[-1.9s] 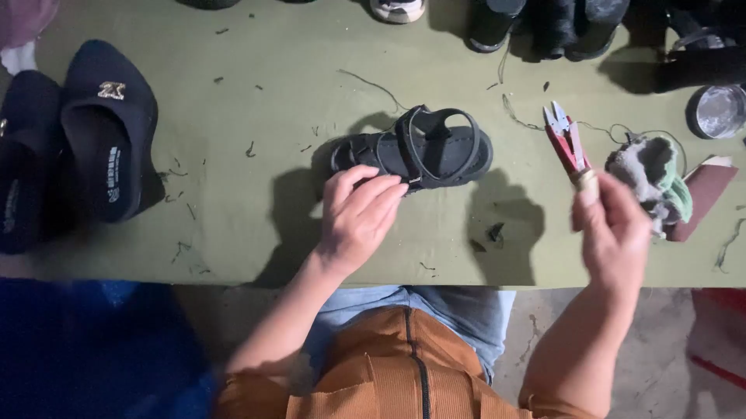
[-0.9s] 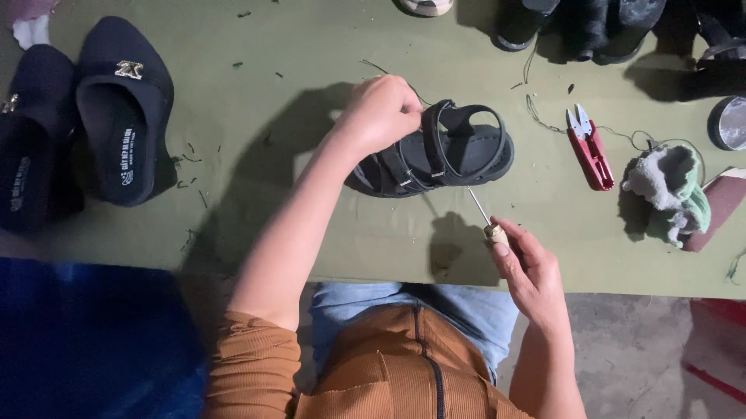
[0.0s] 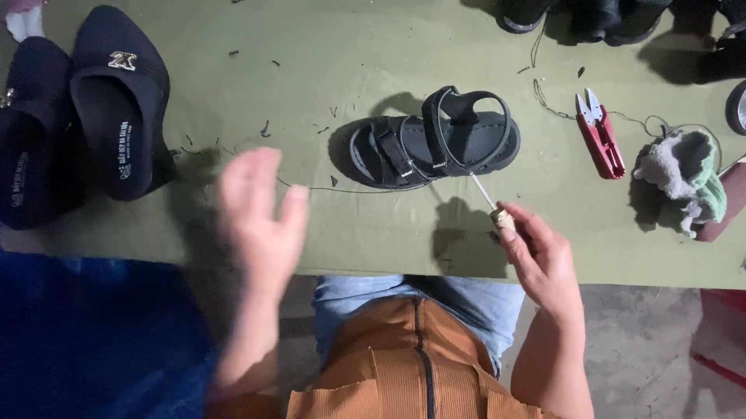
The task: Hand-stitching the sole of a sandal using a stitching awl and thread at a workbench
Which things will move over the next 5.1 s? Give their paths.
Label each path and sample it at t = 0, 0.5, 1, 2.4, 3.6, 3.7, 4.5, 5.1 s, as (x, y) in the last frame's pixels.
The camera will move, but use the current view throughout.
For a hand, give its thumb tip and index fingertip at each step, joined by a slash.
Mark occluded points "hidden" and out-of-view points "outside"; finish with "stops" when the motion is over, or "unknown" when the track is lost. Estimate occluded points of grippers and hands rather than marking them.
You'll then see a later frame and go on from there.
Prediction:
black strapped sandal: (434, 144) (437, 139) (440, 117) (442, 127) (445, 106) stops
wooden-handled stitching awl: (502, 218) (487, 222) (481, 196) (467, 211) (470, 186) stops
left hand: (292, 186)/(277, 152) (427, 175)/(433, 151) (431, 156)/(434, 121) (433, 154)/(436, 142) (432, 129)/(441, 96) (432, 126)/(441, 95) (432, 127)/(439, 100) (428, 131)/(433, 102)
right hand: (502, 230)/(501, 206) (493, 235)/(487, 207) (488, 212)/(481, 183) (468, 225)/(466, 196) (474, 197)/(469, 172) (471, 200)/(469, 175) (471, 200)/(470, 174) (471, 195)/(471, 167)

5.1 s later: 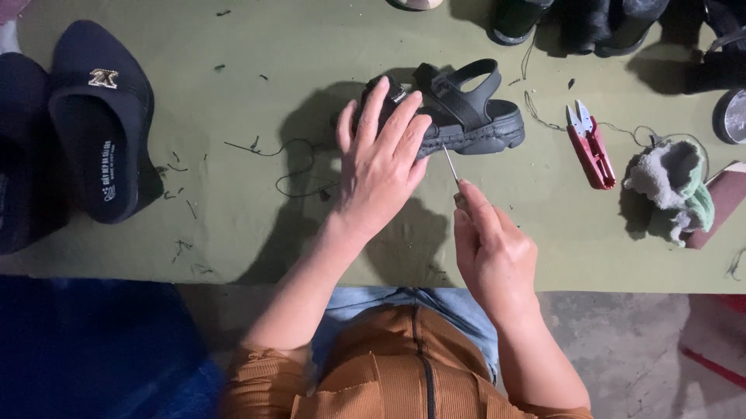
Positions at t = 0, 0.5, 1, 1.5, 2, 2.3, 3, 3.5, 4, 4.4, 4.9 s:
black strapped sandal: (434, 122) (433, 116) (435, 117) (435, 118) (434, 119) (432, 114) (433, 106) (432, 105) (435, 99) (428, 88) (428, 119)
wooden-handled stitching awl: (462, 199) (462, 177) (460, 179) (457, 193) (449, 184) (445, 183) (443, 172) (441, 168) (445, 164) (451, 135) (460, 160)
left hand: (420, 149)/(425, 122) (416, 131)/(425, 112) (416, 134)/(423, 124) (419, 138)/(425, 127) (418, 140)/(422, 127) (418, 134)/(421, 116) (420, 129)/(419, 111) (419, 129)/(420, 104) (416, 128)/(415, 98) (406, 119)/(409, 90) (410, 138)/(419, 109)
right hand: (464, 213)/(463, 186) (471, 203)/(461, 177) (467, 206)/(461, 178) (461, 200)/(454, 178) (446, 200)/(453, 174) (449, 194)/(448, 168) (441, 185)/(449, 158) (439, 179)/(448, 154) (458, 172)/(446, 145) (453, 159)/(455, 132) (461, 183)/(471, 165)

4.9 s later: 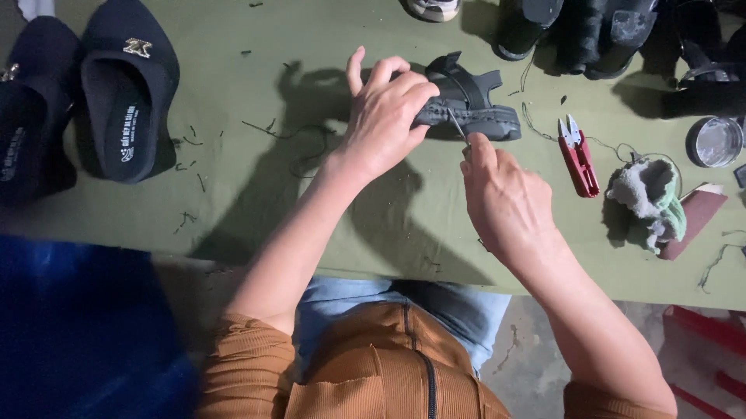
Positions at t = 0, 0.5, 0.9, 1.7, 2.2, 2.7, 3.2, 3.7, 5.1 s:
wooden-handled stitching awl: (467, 147) (462, 146) (457, 160) (455, 160) (447, 158) (456, 164) (455, 171) (456, 168) (452, 161)
left hand: (422, 125)/(435, 96) (428, 123)/(432, 84) (424, 125)/(432, 92) (423, 126)/(429, 100) (424, 122)/(429, 94) (425, 128)/(434, 102) (424, 137)/(432, 114) (426, 133)/(434, 109) (427, 132)/(431, 107)
right hand: (467, 167)/(477, 152) (460, 166)/(467, 140) (457, 159)/(451, 152) (449, 162)/(461, 153) (457, 156)/(433, 150) (453, 170)/(453, 160) (448, 182)/(464, 165) (463, 162)/(443, 164) (453, 160)/(435, 158)

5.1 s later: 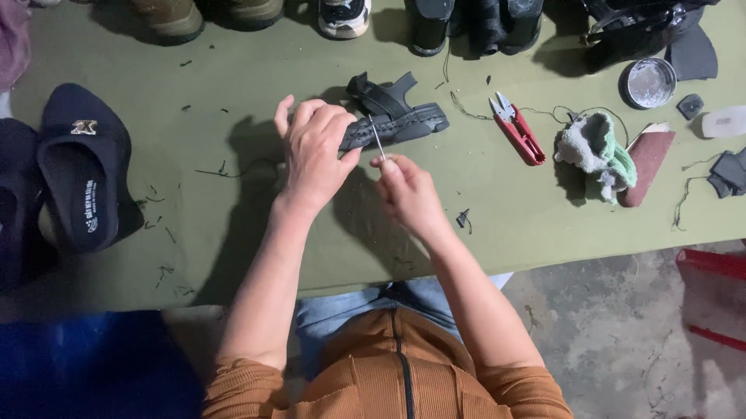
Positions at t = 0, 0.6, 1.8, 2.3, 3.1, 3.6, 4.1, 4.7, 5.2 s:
long black stitching thread: (256, 170) (256, 170) (256, 170) (259, 169) (314, 200) (310, 198) (308, 199) (305, 201) (255, 164)
left hand: (358, 144)/(352, 121) (355, 149)/(349, 125) (350, 145)/(345, 138) (344, 139)/(349, 146) (354, 114)/(372, 123) (339, 94)/(352, 104) (348, 122)/(356, 137) (355, 135)/(364, 142) (352, 133)/(355, 132)
right hand: (387, 164)/(372, 166) (382, 166)/(374, 164) (380, 173)/(373, 172) (382, 177)/(378, 174) (382, 178)/(379, 174) (380, 179)/(378, 172) (382, 176)/(377, 172) (378, 180)/(373, 175) (381, 167)/(364, 165)

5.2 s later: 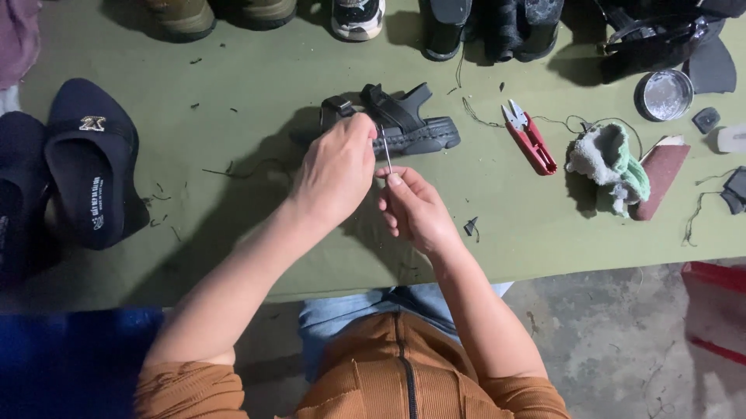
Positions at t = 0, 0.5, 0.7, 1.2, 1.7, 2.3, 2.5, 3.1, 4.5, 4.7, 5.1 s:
black strapped sandal: (382, 128) (377, 121) (378, 121) (378, 119) (372, 125) (373, 130) (374, 129) (375, 124) stops
long black stitching thread: (266, 166) (263, 168) (264, 168) (310, 160) (269, 178) (248, 168) (250, 169) (260, 171) (253, 162) stops
left hand: (366, 139)/(370, 137) (362, 150)/(360, 117) (364, 147)/(365, 119) (291, 172)/(296, 168) (245, 183)/(239, 158) (362, 146)/(358, 133) (369, 137)/(363, 128) (363, 124)/(365, 131) (369, 136)/(364, 113) stops
right hand: (393, 174)/(376, 171) (397, 158)/(375, 159) (399, 158)/(373, 165) (398, 157)/(376, 163) (395, 167)/(374, 169) (396, 173)/(375, 172) (393, 172)/(373, 178) (395, 174)/(380, 175) (398, 164)/(379, 166) (403, 164)/(379, 166) (386, 177)/(402, 169)

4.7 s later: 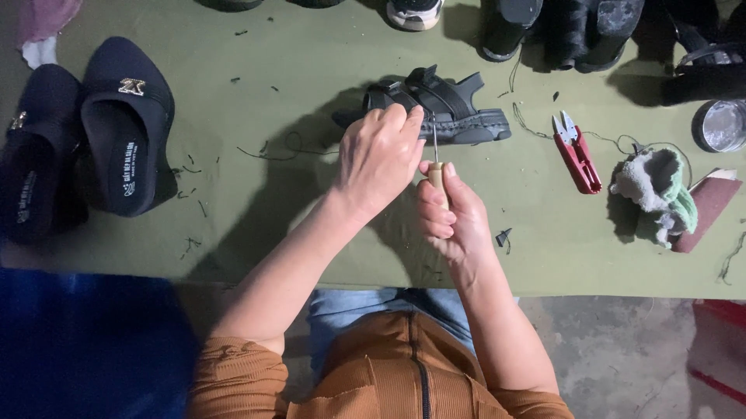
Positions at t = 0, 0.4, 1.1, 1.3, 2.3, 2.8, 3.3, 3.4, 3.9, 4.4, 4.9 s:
black strapped sandal: (427, 115) (427, 119) (424, 118) (425, 119) (424, 125) stops
wooden-handled stitching awl: (436, 172) (441, 172) (432, 178) (433, 177) (432, 187) (439, 183) (439, 190) (436, 190) (440, 187) (437, 192) (438, 186)
left hand: (420, 134)/(419, 110) (419, 137)/(420, 114) (415, 141)/(416, 114) (413, 141)/(417, 116) (414, 146)/(417, 118) (413, 148)/(419, 122) (414, 146)/(420, 121) (414, 145)/(420, 120) (414, 147)/(418, 122) (416, 147)/(418, 120) (414, 147)/(402, 138)
right hand: (449, 168)/(423, 166) (428, 178)/(444, 171) (445, 172)/(417, 169) (434, 175)/(421, 172) (443, 185)/(415, 180) (434, 185)/(440, 184) (451, 187)/(426, 183) (449, 185)/(422, 184) (433, 192)/(439, 188) (448, 187)/(426, 183) (435, 190)/(436, 186)

